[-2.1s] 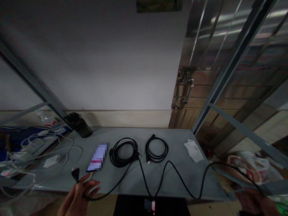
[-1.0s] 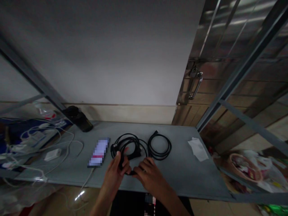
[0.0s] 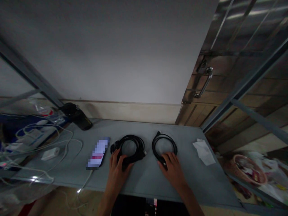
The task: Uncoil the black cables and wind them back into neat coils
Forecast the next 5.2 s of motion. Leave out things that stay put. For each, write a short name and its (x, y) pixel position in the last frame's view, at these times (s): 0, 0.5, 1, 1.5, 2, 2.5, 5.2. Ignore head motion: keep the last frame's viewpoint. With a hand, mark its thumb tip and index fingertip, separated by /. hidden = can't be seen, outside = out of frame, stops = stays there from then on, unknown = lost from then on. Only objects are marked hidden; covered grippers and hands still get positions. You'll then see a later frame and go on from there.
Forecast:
black cable: (165, 148) (174, 154) (175, 153) (174, 154) (175, 156) (174, 156) hidden
left hand: (131, 161)/(128, 157) (133, 163)/(127, 157) (136, 155)/(130, 150) (135, 154)/(125, 146) (132, 156)/(127, 150) (136, 161)/(136, 159) unknown
right hand: (159, 161)/(160, 156) (166, 168)/(168, 165) (169, 167)/(168, 164) (169, 167)/(168, 164) (167, 169)/(168, 165) (167, 170)/(166, 164) unknown

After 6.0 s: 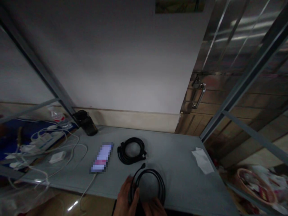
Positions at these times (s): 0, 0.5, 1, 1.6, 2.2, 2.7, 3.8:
black cable: (148, 186) (138, 145) (132, 149) hidden hidden hidden hidden
bundle of coiled black cables: (132, 151) (132, 151) (132, 151) (157, 166) (164, 163) stops
left hand: (137, 190)/(135, 179) (128, 151)/(127, 148) (122, 154)/(123, 147) (149, 181)/(152, 169) (135, 170)/(135, 160) (127, 169)/(127, 164) (128, 169)/(130, 167)

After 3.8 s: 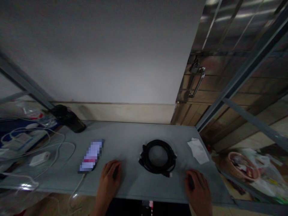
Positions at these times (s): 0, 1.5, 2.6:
bundle of coiled black cables: (158, 157) (158, 157) (163, 143)
right hand: (186, 177)/(186, 174) (186, 176)/(186, 174) (155, 153)/(159, 149)

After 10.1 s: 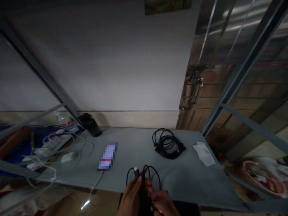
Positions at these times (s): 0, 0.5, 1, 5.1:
black cable: (144, 182) (154, 178) (140, 175) (138, 159)
left hand: (141, 177)/(145, 176) (142, 174)/(150, 178) (129, 168)/(125, 161) (123, 181)/(127, 179)

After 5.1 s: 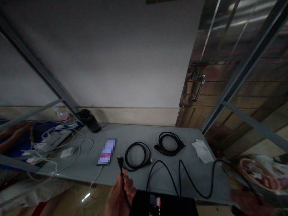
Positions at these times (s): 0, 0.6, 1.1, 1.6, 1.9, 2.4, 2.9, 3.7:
black cable: (179, 180) (147, 189) (143, 168) (136, 155) (137, 154) (136, 151) stops
black cable: hidden hidden hidden hidden hidden (171, 136) (172, 138) (197, 127)
left hand: (121, 177)/(125, 174) (133, 181)/(139, 178) (135, 163)/(134, 158) (134, 168)/(137, 161) (138, 167)/(138, 161) (138, 165)/(136, 157) (136, 163)/(134, 156) (160, 166)/(159, 156)

